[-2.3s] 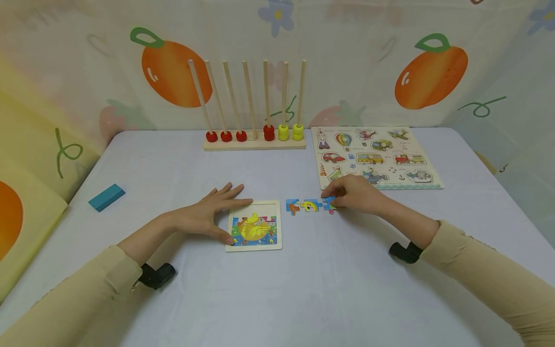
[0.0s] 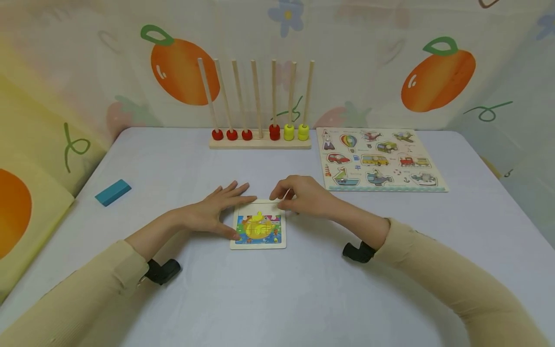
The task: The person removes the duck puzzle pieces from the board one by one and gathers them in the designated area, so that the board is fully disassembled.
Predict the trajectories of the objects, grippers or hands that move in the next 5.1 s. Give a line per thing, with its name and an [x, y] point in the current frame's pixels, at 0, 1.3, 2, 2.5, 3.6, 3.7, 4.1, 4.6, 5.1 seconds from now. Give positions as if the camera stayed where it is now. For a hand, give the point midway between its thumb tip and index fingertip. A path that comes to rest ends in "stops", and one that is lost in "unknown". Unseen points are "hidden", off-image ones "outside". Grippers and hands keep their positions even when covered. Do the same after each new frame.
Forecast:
blue and yellow edge puzzle piece: [245, 221] [245, 221] [243, 221] [243, 221] [243, 221] [243, 221] [243, 220] [243, 219] [250, 211]
right hand: [270, 203] [239, 220] [240, 222] [242, 223] [241, 221] [241, 221] [240, 217] [240, 214] [248, 206]

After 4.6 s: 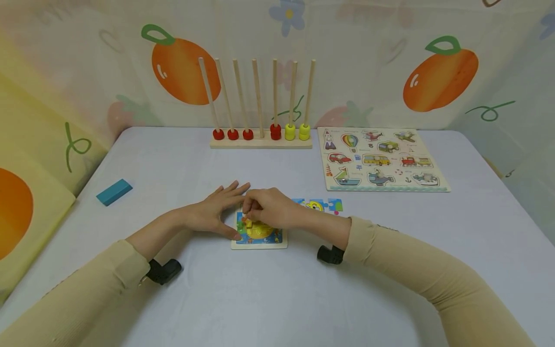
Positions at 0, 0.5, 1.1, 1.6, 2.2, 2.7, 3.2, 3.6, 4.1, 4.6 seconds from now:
blue and yellow edge puzzle piece: [245, 219] [251, 211] [271, 199] [292, 195] [299, 208] [300, 218] [299, 222] stops
right hand: [241, 214] [249, 206] [269, 194] [289, 191] [297, 202] [297, 212] [298, 218] stops

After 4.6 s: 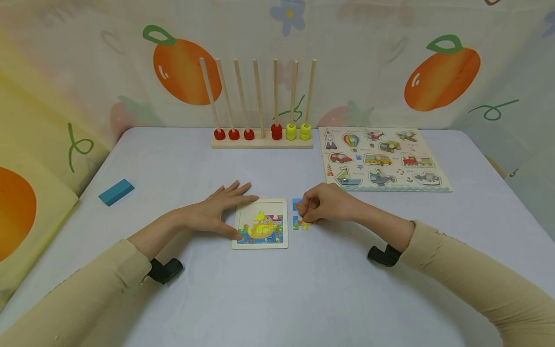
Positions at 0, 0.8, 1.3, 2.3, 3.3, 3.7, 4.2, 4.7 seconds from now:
right hand: [300, 218] [298, 216] [294, 213] [268, 216] [256, 223] stops

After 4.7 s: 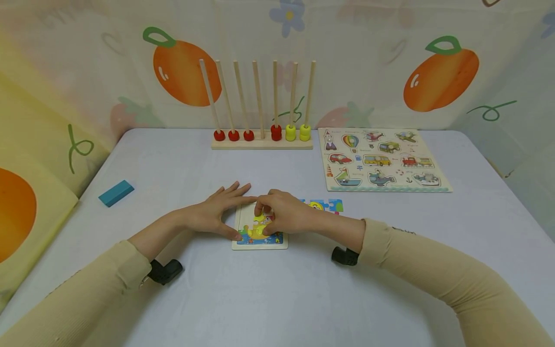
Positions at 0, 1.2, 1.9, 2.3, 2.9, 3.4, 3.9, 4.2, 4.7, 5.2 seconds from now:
yellow cross-shaped puzzle piece: [260, 222] [260, 222] [260, 222] [261, 218] [275, 206] [296, 203] [313, 205] [319, 211] [320, 220] [320, 222]
right hand: [254, 225] [253, 224] [253, 219] [253, 210] [270, 198] [291, 196] [308, 198] [314, 203] [314, 212] [313, 216]

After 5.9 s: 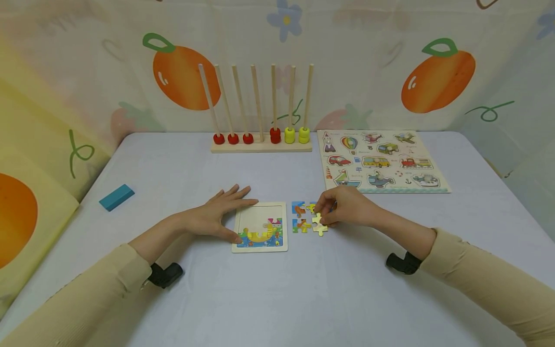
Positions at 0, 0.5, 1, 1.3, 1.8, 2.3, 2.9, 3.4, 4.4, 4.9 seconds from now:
right hand: [314, 219] [313, 218] [313, 217] [312, 216] [295, 220] [275, 220] [264, 226] stops

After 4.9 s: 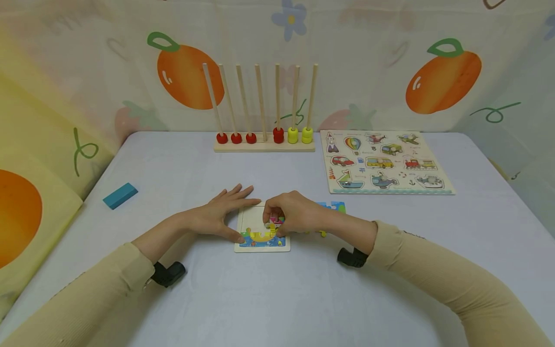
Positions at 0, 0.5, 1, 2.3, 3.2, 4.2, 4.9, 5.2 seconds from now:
pink, yellow and blue puzzle piece: [276, 223] [275, 222] [279, 210] [326, 210] [343, 223] stops
right hand: [266, 230] [265, 227] [271, 213] [320, 208] [336, 216] stops

